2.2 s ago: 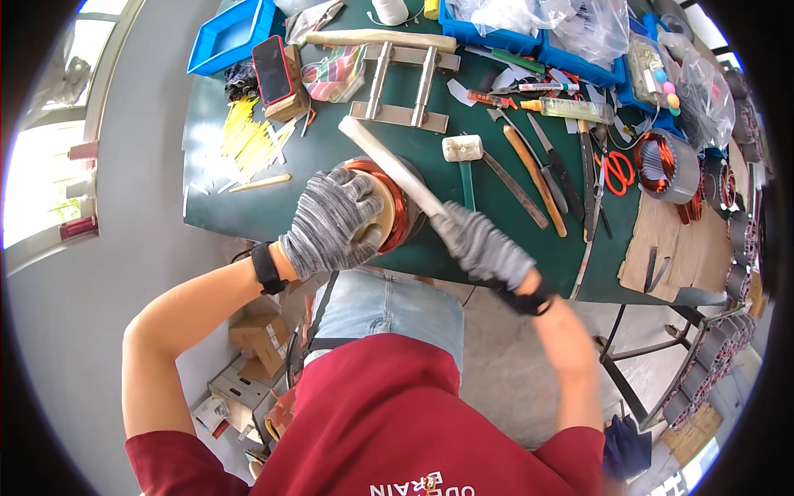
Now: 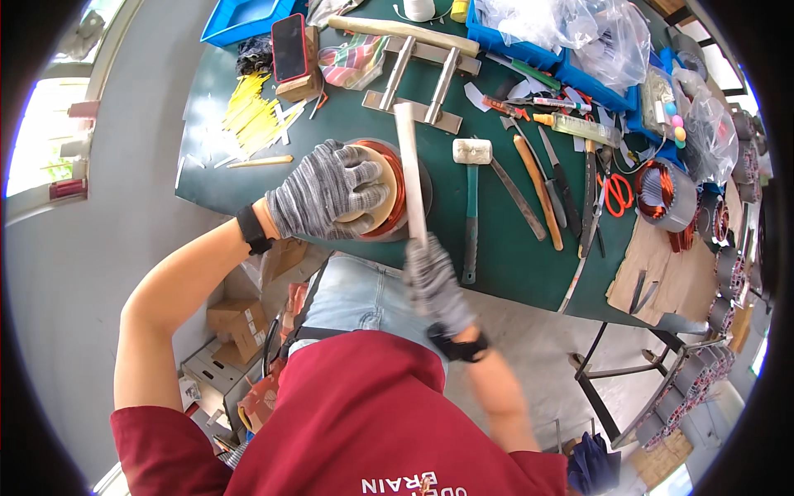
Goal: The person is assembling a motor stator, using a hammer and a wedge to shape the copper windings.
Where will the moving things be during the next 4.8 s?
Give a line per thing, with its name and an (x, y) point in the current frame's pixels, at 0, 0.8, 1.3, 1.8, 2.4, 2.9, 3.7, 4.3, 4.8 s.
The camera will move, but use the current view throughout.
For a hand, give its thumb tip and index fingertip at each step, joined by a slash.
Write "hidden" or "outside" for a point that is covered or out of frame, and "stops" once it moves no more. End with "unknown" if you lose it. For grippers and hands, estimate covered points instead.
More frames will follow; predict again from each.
white flat shaping stick: (412, 180) (423, 187) (454, 164) (514, 196) stops
beige round forming plug: (370, 190) (370, 182) (352, 191) (333, 41) (331, 33) stops
white mallet with green handle: (471, 188) (471, 188) (471, 188) (471, 188) (471, 188) (398, 189) (393, 261) (438, 193) (386, 279)
motor stator with copper windings: (387, 188) (378, 186) (375, 194) (368, 201) (368, 201) (375, 198) (373, 193) (376, 189) (367, 190)
left hand: (364, 224)/(377, 196) (372, 191)/(369, 160) (372, 225)/(355, 180) (343, 46)/(335, 18) (326, 62)/(325, 28) (339, 192)/(339, 156) (331, 188)/(344, 163) (335, 189)/(346, 180) (326, 210)/(333, 190)
right hand: (406, 248)/(410, 258) (412, 250)/(406, 254) (449, 223)/(445, 235) (493, 238)/(504, 244) (480, 226)/(504, 206) (430, 254)/(422, 204) (439, 308)/(415, 276) (445, 265)/(449, 228) (406, 307)/(409, 278)

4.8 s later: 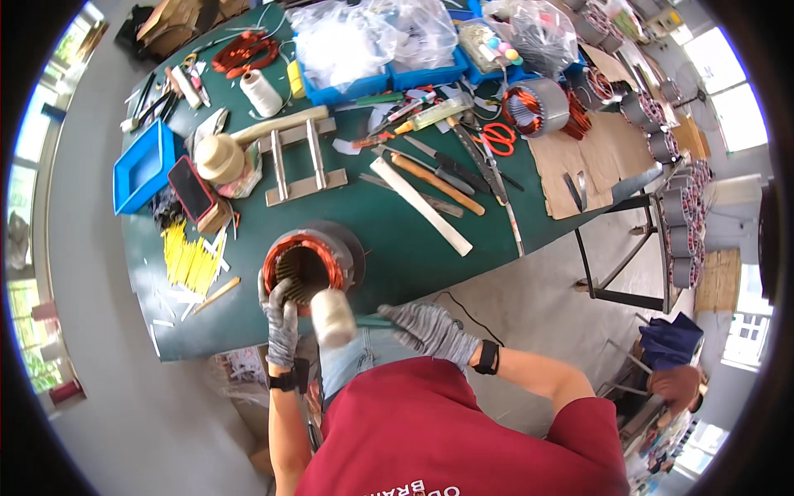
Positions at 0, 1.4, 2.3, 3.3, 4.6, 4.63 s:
white mallet with green handle: (363, 321) (395, 198) stops
motor stator with copper windings: (310, 268) (292, 279) (306, 278) (314, 283) stops
thin metal blade tool: hidden hidden (482, 143) (339, 164) (349, 245) (349, 242)
left hand: (288, 300)/(284, 282) (400, 306)/(406, 281) (323, 279)/(320, 255) (330, 284)/(322, 259) (358, 282)/(361, 256) (357, 278)/(361, 254)
right hand: (393, 332)/(379, 308) (487, 193)/(484, 189) (487, 163)/(490, 149) (359, 203)/(359, 189) (440, 43)/(443, 45) (440, 40)/(442, 41)

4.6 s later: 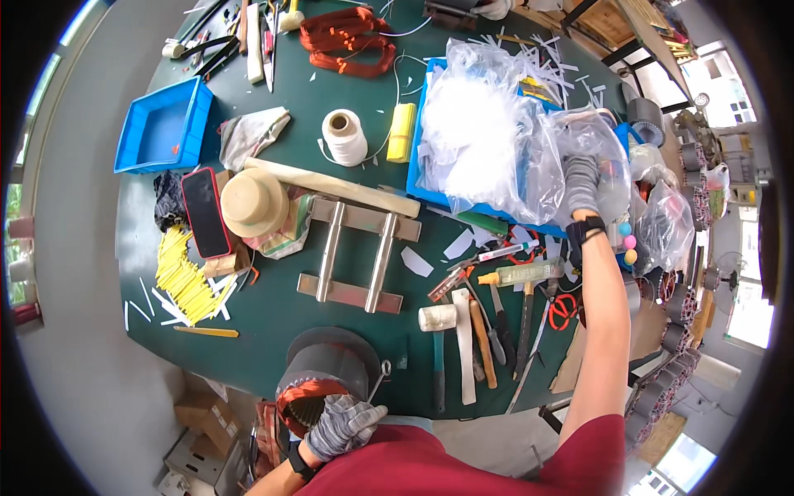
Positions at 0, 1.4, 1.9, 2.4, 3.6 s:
thin metal blade tool: (376, 386) (409, 404) (496, 409) hidden hidden
chair with red patterned cushion: hidden (294, 461) (283, 451) outside (344, 474)
left hand: (369, 423)/(384, 412) (316, 418)/(329, 420) (292, 452)/(290, 450) (223, 447)/(221, 439) (199, 418)/(199, 413)
right hand: (570, 163)/(570, 163) (433, 402)/(424, 397) (480, 429)/(480, 426) (377, 451)/(369, 452) outside

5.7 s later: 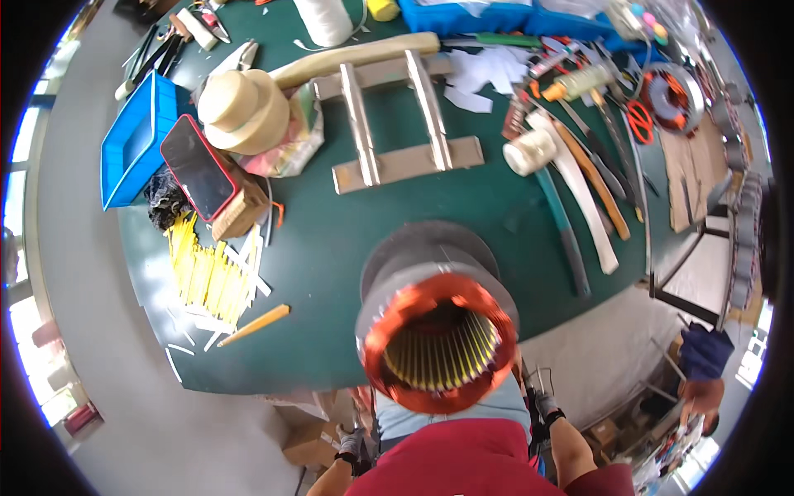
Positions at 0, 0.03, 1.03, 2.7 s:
motor stator with copper windings: (437, 325) (437, 325) (437, 325) (421, 308)
chair with red patterned cushion: (370, 415) (370, 415) (430, 373) (430, 373)
left hand: (362, 429)/(365, 428) (360, 429)/(362, 430) (352, 393)/(340, 381) (385, 345)/(390, 330)
right hand: (532, 395)/(534, 394) (528, 396)/(530, 395) (643, 340)/(619, 328) (548, 310)/(548, 301)

